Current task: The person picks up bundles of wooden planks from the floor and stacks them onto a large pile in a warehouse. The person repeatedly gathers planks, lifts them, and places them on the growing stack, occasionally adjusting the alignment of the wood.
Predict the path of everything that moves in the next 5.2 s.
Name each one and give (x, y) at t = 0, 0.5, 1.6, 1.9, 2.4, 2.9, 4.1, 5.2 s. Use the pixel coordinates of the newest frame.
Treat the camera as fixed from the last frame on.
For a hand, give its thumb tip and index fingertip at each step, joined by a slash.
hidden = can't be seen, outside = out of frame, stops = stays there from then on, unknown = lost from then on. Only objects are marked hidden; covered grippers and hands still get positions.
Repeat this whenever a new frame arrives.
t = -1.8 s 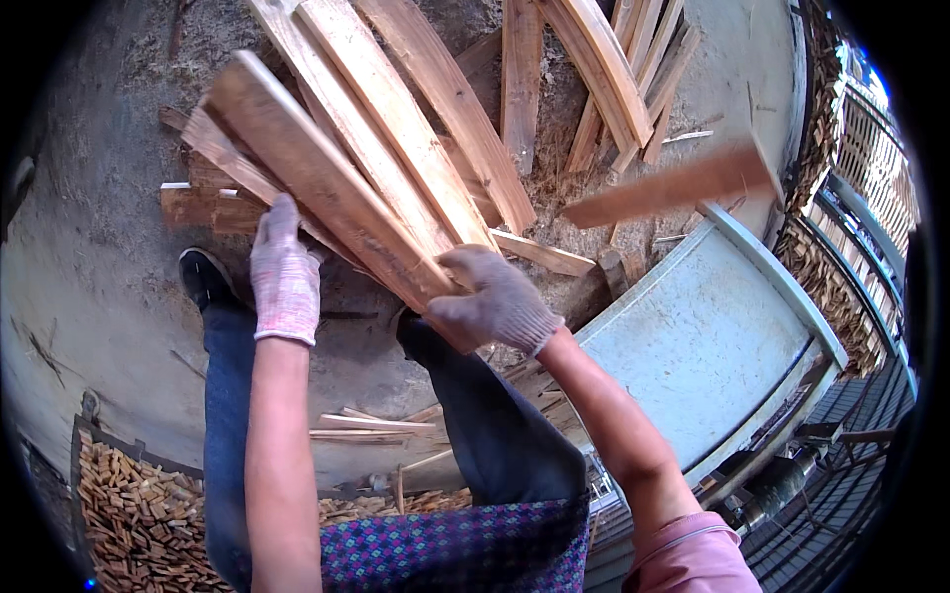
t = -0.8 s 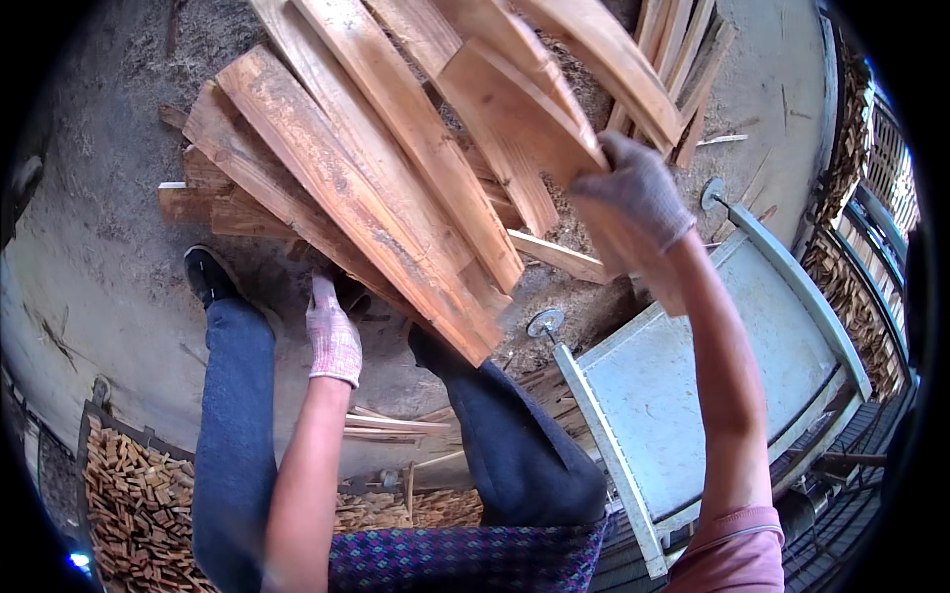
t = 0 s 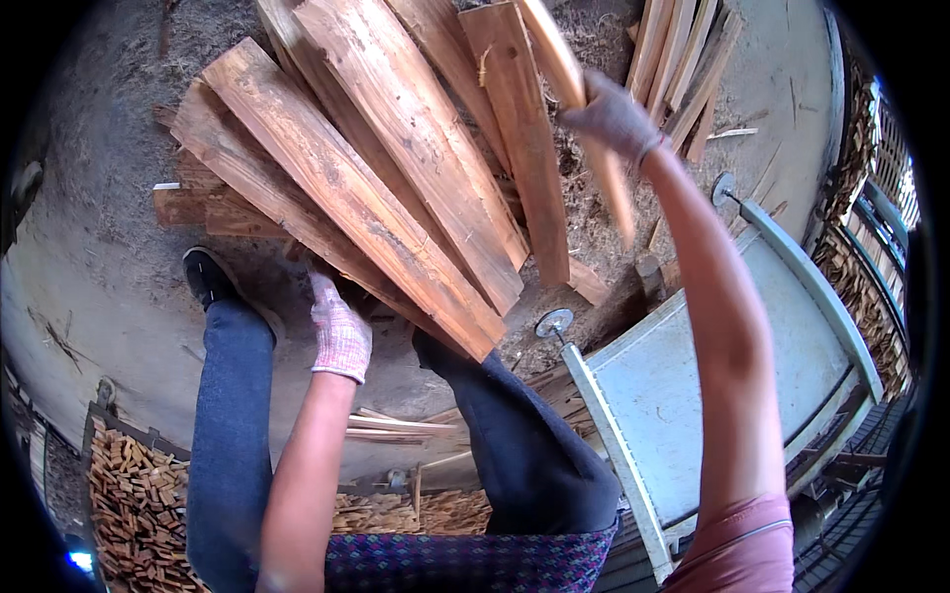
long pale plank: (582, 104) (503, 115) stops
narrow pale wood slat: (582, 279) (582, 279) (564, 284) (606, 280) (653, 340) (561, 465) (522, 496) (559, 476)
left hand: (311, 263)/(337, 252) (289, 256)/(306, 280) (299, 289)/(302, 287) (303, 290)/(293, 288) (278, 322)/(279, 306) (399, 437)/(396, 386) (270, 476)/(252, 417) (299, 511)/(290, 470)
right hand: (563, 115)/(576, 90) (581, 248)/(592, 223) (561, 275)/(539, 274) (599, 261)/(596, 266) (626, 316)/(620, 306) (525, 424)/(525, 395) (482, 503)/(469, 502) (500, 509)/(488, 500)

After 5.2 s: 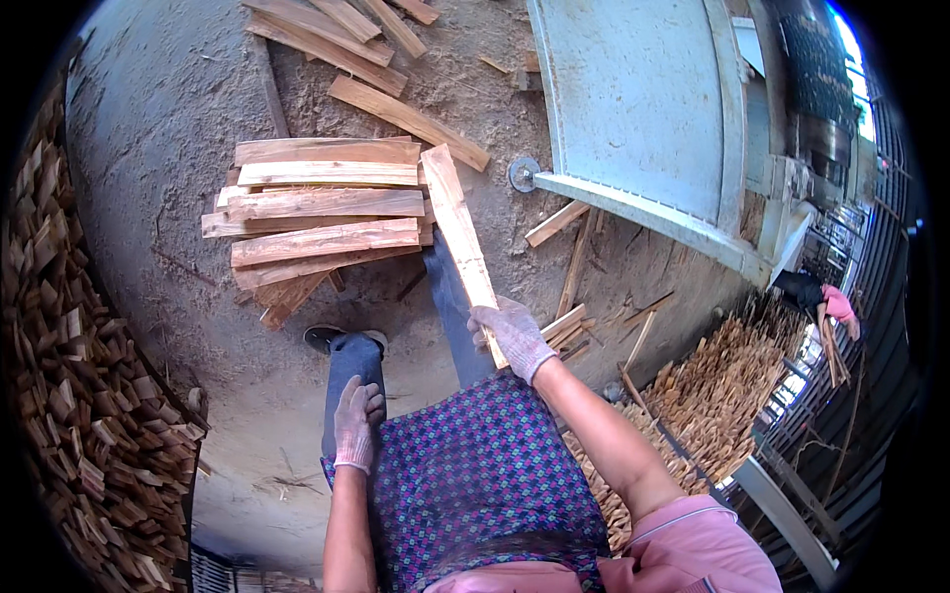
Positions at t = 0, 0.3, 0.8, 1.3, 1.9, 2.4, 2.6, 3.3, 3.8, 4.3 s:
narrow pale wood slat: (465, 252) (451, 250) (524, 311) (528, 372) (272, 494) hidden hidden hidden hidden hidden
left hand: (363, 387)/(363, 373) (364, 386)/(367, 375) (307, 397)/(314, 387) (261, 396)/(267, 415) (277, 394)/(287, 398) (317, 347)/(324, 343) (300, 391)/(304, 378) (375, 454)/(363, 442) (380, 352)/(386, 343) (380, 316)/(382, 314)
right hand: (475, 309)/(473, 311) (467, 312)/(469, 318) (505, 342)/(500, 348) (496, 381)/(495, 383) (276, 443)/(278, 442) unknown

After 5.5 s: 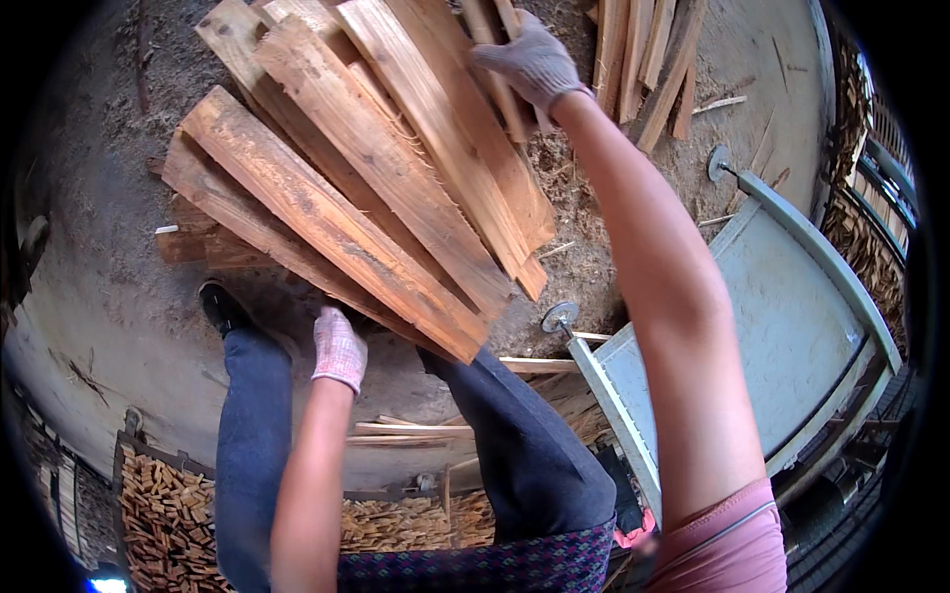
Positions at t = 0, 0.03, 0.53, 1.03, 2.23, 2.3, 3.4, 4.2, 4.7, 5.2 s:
bundle of wooden planks: (371, 170) (371, 170) (371, 170) (351, 200) (328, 232) (322, 241) hidden hidden hidden hidden
pair of tan planks: (505, 59) (507, 52) (509, 147) hidden hidden hidden hidden hidden hidden hidden
left hand: (327, 297)/(339, 288) (328, 296)/(341, 284) (306, 268)/(343, 246) (277, 282)/(312, 255) (297, 271)/(311, 247) (293, 276)/(306, 252) outside unknown
right hand: (473, 56)/(504, 22) (482, 57)/(508, 32) (548, 76)/(537, 97) (443, 129)/(462, 132) (431, 130)/(426, 139) (428, 135)/(421, 142) outside unknown

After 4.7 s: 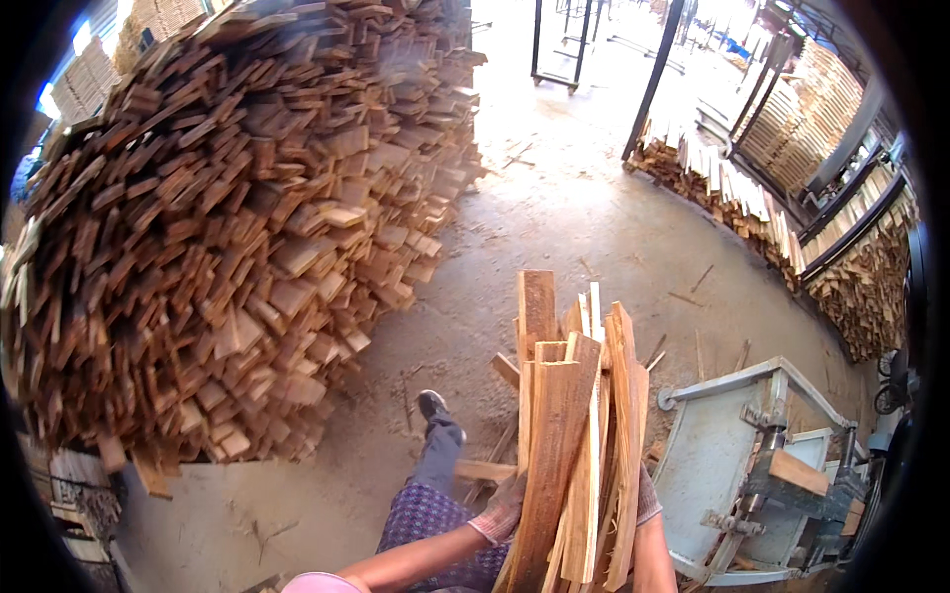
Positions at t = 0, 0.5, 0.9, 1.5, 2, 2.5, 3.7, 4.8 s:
bundle of wooden planks: (576, 445) (549, 194) outside outside outside outside hidden hidden
left hand: (531, 479)/(541, 472) (517, 242)/(521, 228) outside outside outside outside unknown
right hand: (637, 457)/(619, 452) (647, 203)/(626, 206) outside outside outside outside (518, 182)/(522, 197) (505, 265)/(486, 279)

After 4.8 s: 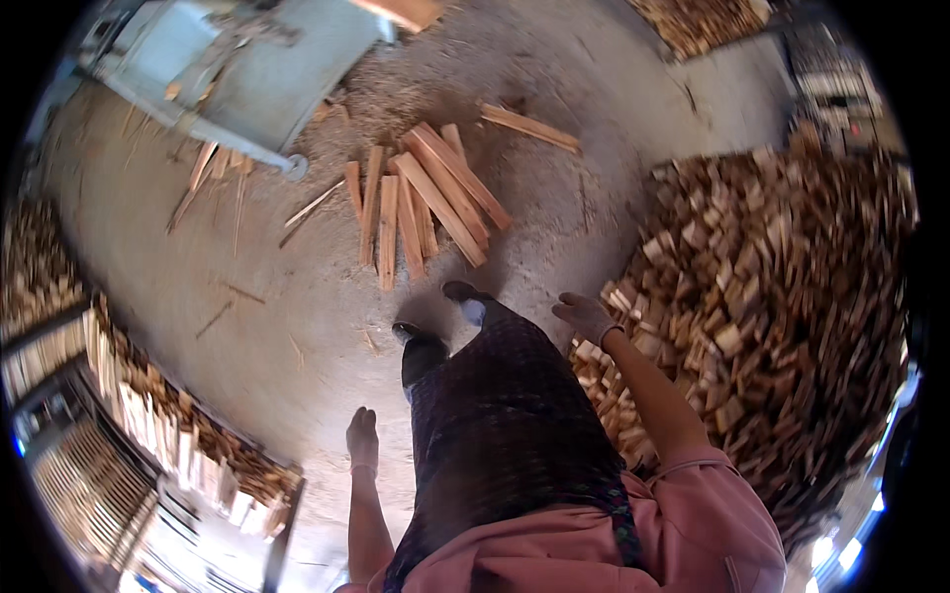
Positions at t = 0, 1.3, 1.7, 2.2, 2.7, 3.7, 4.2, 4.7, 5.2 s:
narrow brown slat: (371, 205) (371, 205) (373, 215) (368, 245) (378, 342) hidden hidden hidden hidden
small bundle of reddish planks: (442, 193) (442, 193) (442, 193) (442, 193) (442, 193) (442, 193) (446, 207) (436, 208) (437, 221)
left hand: (370, 415)/(366, 410) (371, 329)/(358, 324) (372, 256)/(359, 255) (400, 327)/(404, 326) (368, 388)/(357, 384) (385, 298)/(371, 293) (412, 253)/(377, 243) (402, 252)/(382, 247) (393, 243)/(394, 244)
right hand: (552, 309)/(561, 299) (466, 384)/(482, 367) (474, 381)/(489, 364) (406, 318)/(415, 317) (418, 364)/(435, 362) (464, 249)/(478, 242) (464, 211)/(486, 208) (447, 226)/(467, 223) (452, 222)/(459, 221)

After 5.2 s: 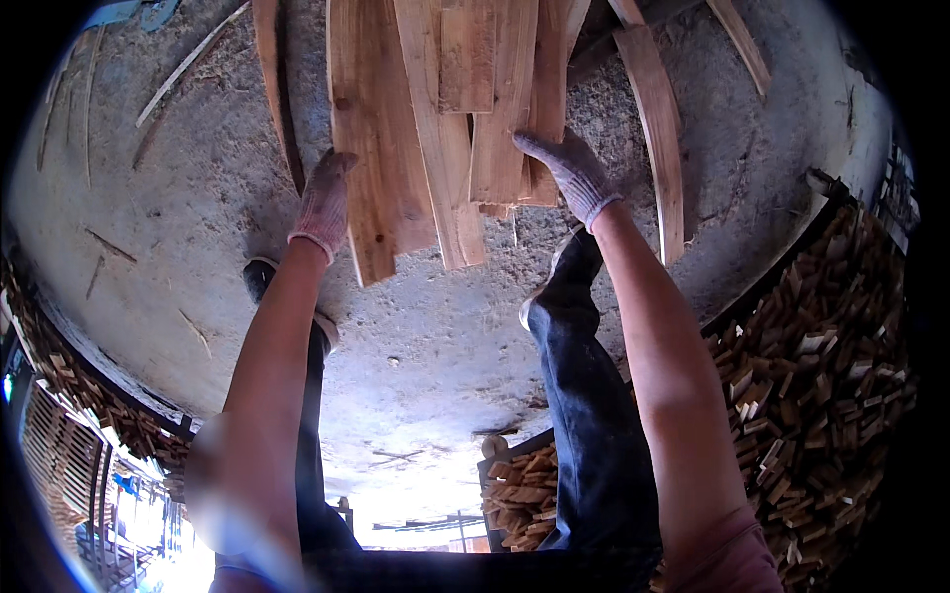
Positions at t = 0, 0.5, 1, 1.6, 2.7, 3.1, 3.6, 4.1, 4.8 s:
flat plank with dark knots: (356, 133) (415, 149) (416, 175) (407, 154) (325, 167) stops
small bundle of reddish planks: (475, 119) (482, 109) (486, 126) (456, 97) stops
narrow pinkish slat: (658, 136) (658, 136) (658, 136) (644, 148) (610, 109) (308, 282) (332, 436) hidden hidden
tapered reddish wood strip: (273, 82) (273, 82) (273, 82) (273, 82) (292, 136) (251, 273) (294, 460) hidden hidden
left hand: (354, 154)/(359, 150) (460, 166)/(442, 151) (451, 229)/(416, 189) (430, 165)/(365, 146) (315, 160)/(309, 165) (358, 393)/(365, 366) (309, 496)/(313, 476) (311, 494)/(307, 474) (371, 151)/(339, 160)
right hand: (519, 138)/(528, 129) (511, 134)/(517, 127) (527, 210)/(551, 187) (619, 145)/(648, 118) (581, 90)/(584, 103) (297, 343)/(331, 312) (326, 462)/(354, 461) (75, 368)/(85, 298) (545, 117)/(557, 107)

